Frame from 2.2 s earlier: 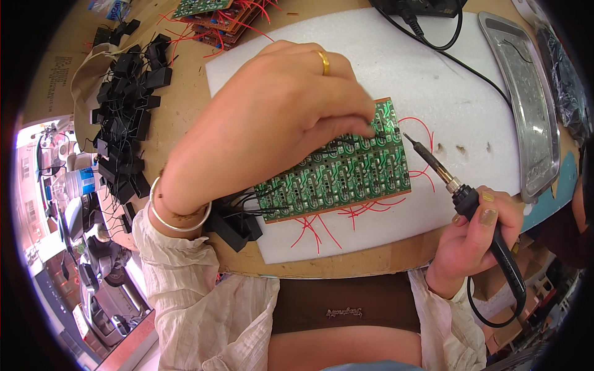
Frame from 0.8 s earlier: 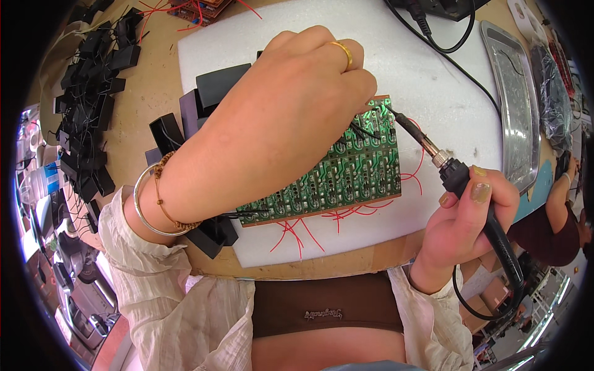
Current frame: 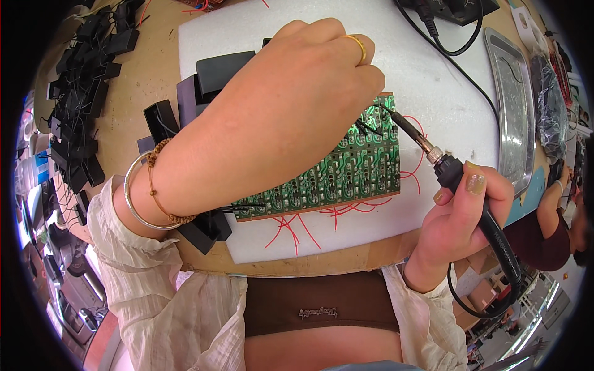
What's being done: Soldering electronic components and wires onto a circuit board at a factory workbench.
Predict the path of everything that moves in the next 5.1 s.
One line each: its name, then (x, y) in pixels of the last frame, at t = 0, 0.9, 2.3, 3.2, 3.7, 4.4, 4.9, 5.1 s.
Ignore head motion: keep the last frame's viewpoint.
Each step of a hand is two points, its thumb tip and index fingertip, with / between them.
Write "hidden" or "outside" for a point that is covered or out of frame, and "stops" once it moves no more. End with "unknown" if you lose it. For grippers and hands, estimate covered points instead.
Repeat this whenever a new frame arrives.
soldering iron with black handle: (449, 172) (462, 182) (466, 177) (467, 180) (472, 169) (470, 168) (469, 168) (476, 185)
left hand: (348, 98)/(350, 92) (350, 101)/(349, 96) (140, 34)/(123, 23) (141, 66)/(144, 61) (90, 153)/(112, 126) (119, 156)/(125, 148) (172, 177)/(194, 146) (223, 203)/(253, 177)
right hand: (469, 175)/(470, 177) (487, 186)/(483, 180) (486, 182)/(476, 184) (491, 182)/(482, 179) (495, 175)/(485, 169) (493, 170)/(482, 165) (491, 170)/(481, 166) (506, 194)/(490, 179)

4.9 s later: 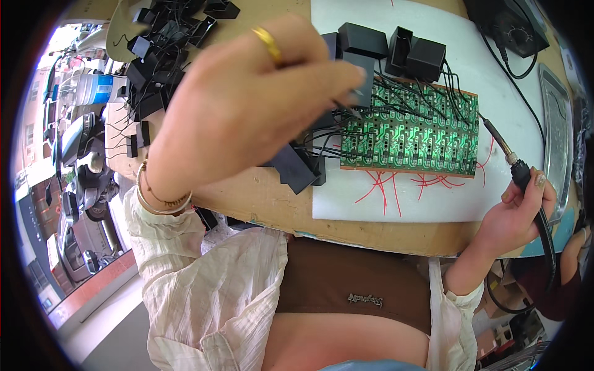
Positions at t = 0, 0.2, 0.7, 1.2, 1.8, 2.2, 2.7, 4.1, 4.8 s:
soldering iron with black handle: (521, 173) (526, 188) (481, 205) (470, 213) (456, 223) (450, 222) (450, 222) (464, 225) (467, 220)
left hand: (302, 102)/(345, 78) (333, 146)/(378, 123) (356, 176)/(375, 157) (352, 170)/(371, 153) (348, 175)/(365, 156) (345, 178)/(365, 157) (347, 180)/(368, 157) (347, 175)/(366, 154) (351, 171)/(370, 160)
right hand: (538, 176)/(530, 174) (547, 195)/(536, 185) (504, 210)/(498, 200) (485, 225)/(491, 208) (441, 245)/(472, 221) (437, 249)/(466, 222) (436, 247)/(466, 221) (461, 246)/(481, 227) (476, 234)/(484, 218)

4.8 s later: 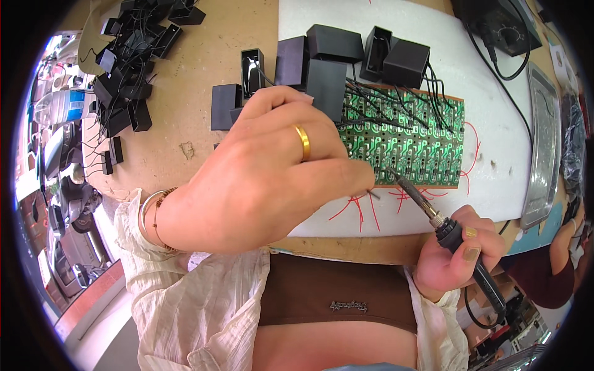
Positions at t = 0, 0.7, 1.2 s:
soldering iron with black handle: (450, 234) (444, 225) (436, 220)
left hand: (324, 190)/(344, 179) (327, 168)/(344, 147) (320, 167)/(340, 150)
right hand: (460, 249)/(469, 231) (443, 242)/(465, 220) (430, 241)/(457, 216)

